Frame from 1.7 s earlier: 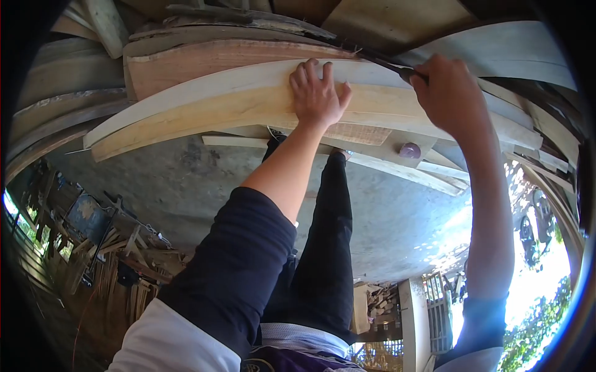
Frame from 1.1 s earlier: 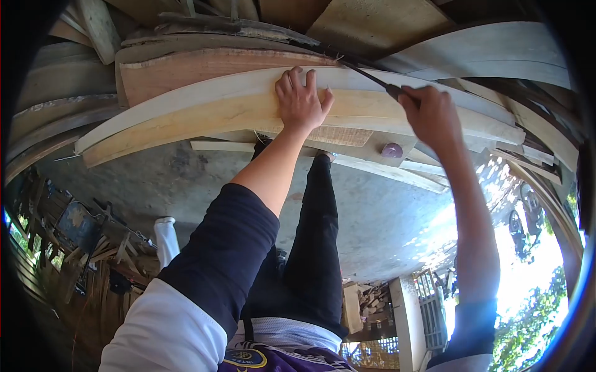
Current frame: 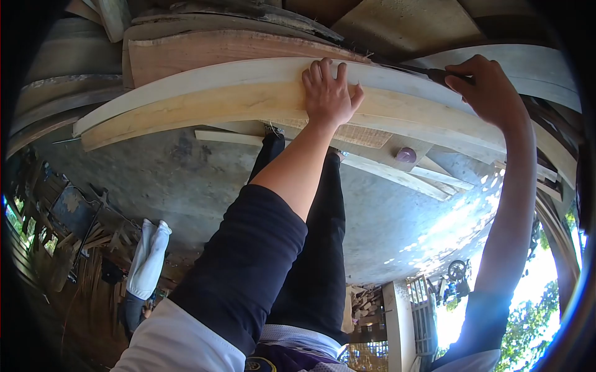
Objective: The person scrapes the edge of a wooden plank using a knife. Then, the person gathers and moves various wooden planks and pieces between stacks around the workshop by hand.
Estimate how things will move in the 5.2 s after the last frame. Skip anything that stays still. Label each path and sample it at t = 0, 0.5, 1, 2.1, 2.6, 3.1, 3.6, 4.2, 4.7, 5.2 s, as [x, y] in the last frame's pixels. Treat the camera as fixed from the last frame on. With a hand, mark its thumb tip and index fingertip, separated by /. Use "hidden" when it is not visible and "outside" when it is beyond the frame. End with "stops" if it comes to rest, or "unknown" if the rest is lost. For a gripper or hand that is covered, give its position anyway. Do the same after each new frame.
long knife with dark handle: [426, 72] [414, 81] [409, 78] [407, 81] [396, 82] [410, 79] [392, 96] [408, 86] [406, 90] [400, 94]
right hand: [450, 77]/[454, 73] [440, 90]/[443, 82] [434, 86]/[438, 80] [433, 95]/[436, 88] [418, 98]/[422, 99] [433, 93]/[435, 87] [395, 127]/[404, 113] [431, 113]/[434, 102] [430, 120]/[432, 104] [414, 132]/[419, 112]

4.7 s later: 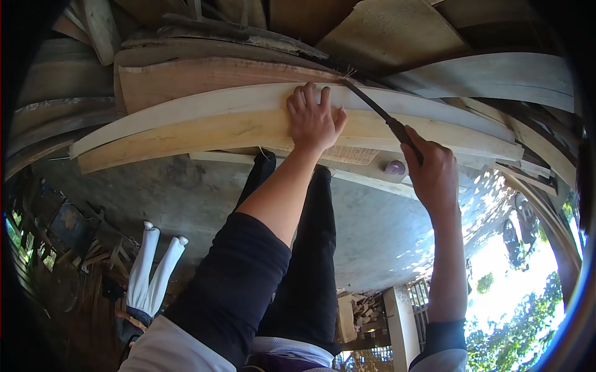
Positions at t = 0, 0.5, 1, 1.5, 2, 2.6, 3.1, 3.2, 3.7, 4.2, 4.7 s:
long knife with dark handle: [386, 117] [380, 120] [399, 96] [395, 88] [390, 93] [396, 83] [378, 114] [372, 122] [385, 118] [367, 88] [392, 110]
right hand: [409, 145]/[412, 129] [395, 156]/[400, 137] [424, 115]/[425, 102] [408, 97]/[410, 88] [407, 114]/[412, 91] [398, 125]/[396, 135] [390, 144]/[393, 145] [391, 150]/[397, 139] [406, 149]/[406, 125] [384, 105]/[377, 84] [423, 137]/[416, 112]

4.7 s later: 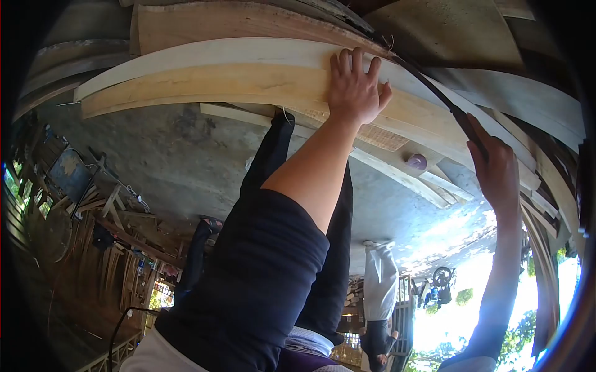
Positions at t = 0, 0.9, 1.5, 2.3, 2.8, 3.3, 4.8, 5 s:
long knife with dark handle: [449, 104] [449, 98] [450, 107] [440, 91] [443, 92] [442, 113] [449, 119] [449, 122]
left hand: [387, 83]/[373, 59] [387, 84]/[373, 59] [386, 86]/[375, 61] [387, 86]/[374, 60] [385, 87]/[373, 60] [386, 86]/[376, 62] [392, 88]/[383, 63] [389, 88]/[384, 63]
right hand: [474, 143]/[473, 115] [475, 132]/[472, 104] [470, 138]/[469, 111] [464, 125]/[461, 99] [467, 124]/[463, 97] [457, 145]/[459, 119] [457, 152]/[463, 128] [453, 151]/[460, 137]

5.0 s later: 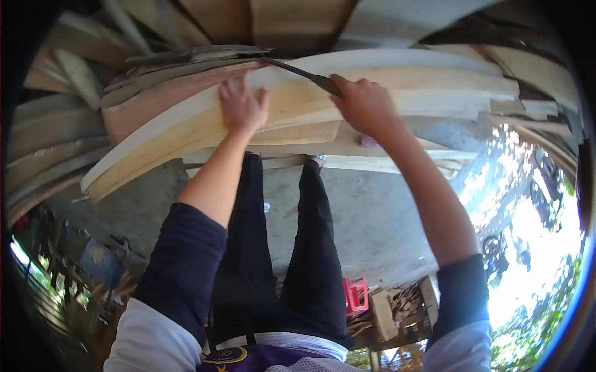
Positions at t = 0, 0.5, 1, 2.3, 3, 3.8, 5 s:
long knife with dark handle: [311, 77] [414, 196] [390, 260] [387, 288] [376, 302] [436, 298] [560, 272]
left hand: [263, 88]/[247, 72] [249, 102]/[231, 80] [213, 272]/[202, 263] [189, 261]/[190, 256] [210, 259]/[208, 254] [367, 283]/[362, 277] [559, 270]/[562, 266]
right hand: [336, 98]/[338, 81] [407, 223]/[407, 230] [383, 270]/[380, 270] [378, 301]/[379, 297] [367, 312]/[373, 311] [433, 305]/[431, 302] [500, 286]/[499, 286]

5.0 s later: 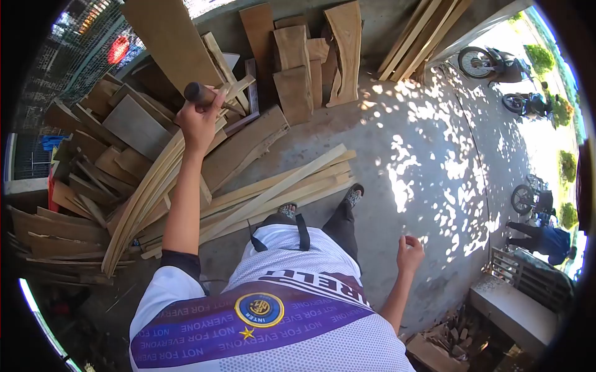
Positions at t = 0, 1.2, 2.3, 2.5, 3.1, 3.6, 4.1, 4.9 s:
long pale wooden plank: hidden hidden outside outside outside [477, 16] [483, 108] [393, 176]
left hand: [223, 95]/[215, 89] [401, 69]/[396, 73] [461, 3]/[454, 0] outside [473, 6]/outside [487, 22]/[477, 15] [496, 89]/[486, 83] [431, 218]/[422, 224]
right hand: [404, 236]/[407, 236] [473, 142]/[471, 146] outside outside [463, 6]/[466, 4] [478, 33]/[474, 22] [473, 91]/[472, 82] [431, 135]/[424, 129]

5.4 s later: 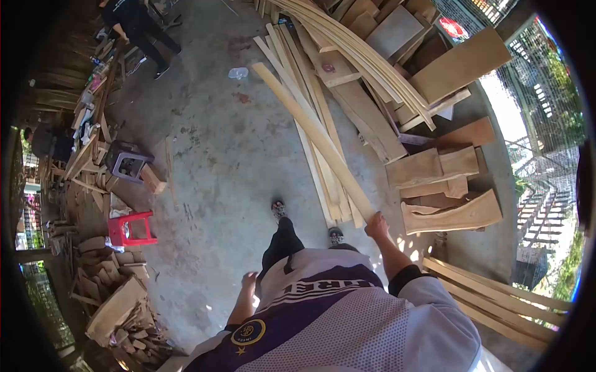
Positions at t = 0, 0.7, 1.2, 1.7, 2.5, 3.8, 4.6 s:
long pale wooden plank: [346, 179] [326, 147] [307, 131] [299, 119] [294, 116] [311, 153] [311, 153]
left hand: [256, 270]/[256, 272] [209, 171]/[209, 172] [205, 100]/[205, 103] [224, 64]/[224, 64] [294, 74]/[302, 72] [385, 138]/[384, 137] [411, 157]/[411, 153]
right hand: [370, 224]/[376, 217] [319, 152]/[330, 146] [304, 88]/[312, 84] [294, 67]/[300, 64] [300, 73]/[306, 68] [326, 163]/[328, 167] [392, 150]/[390, 152]

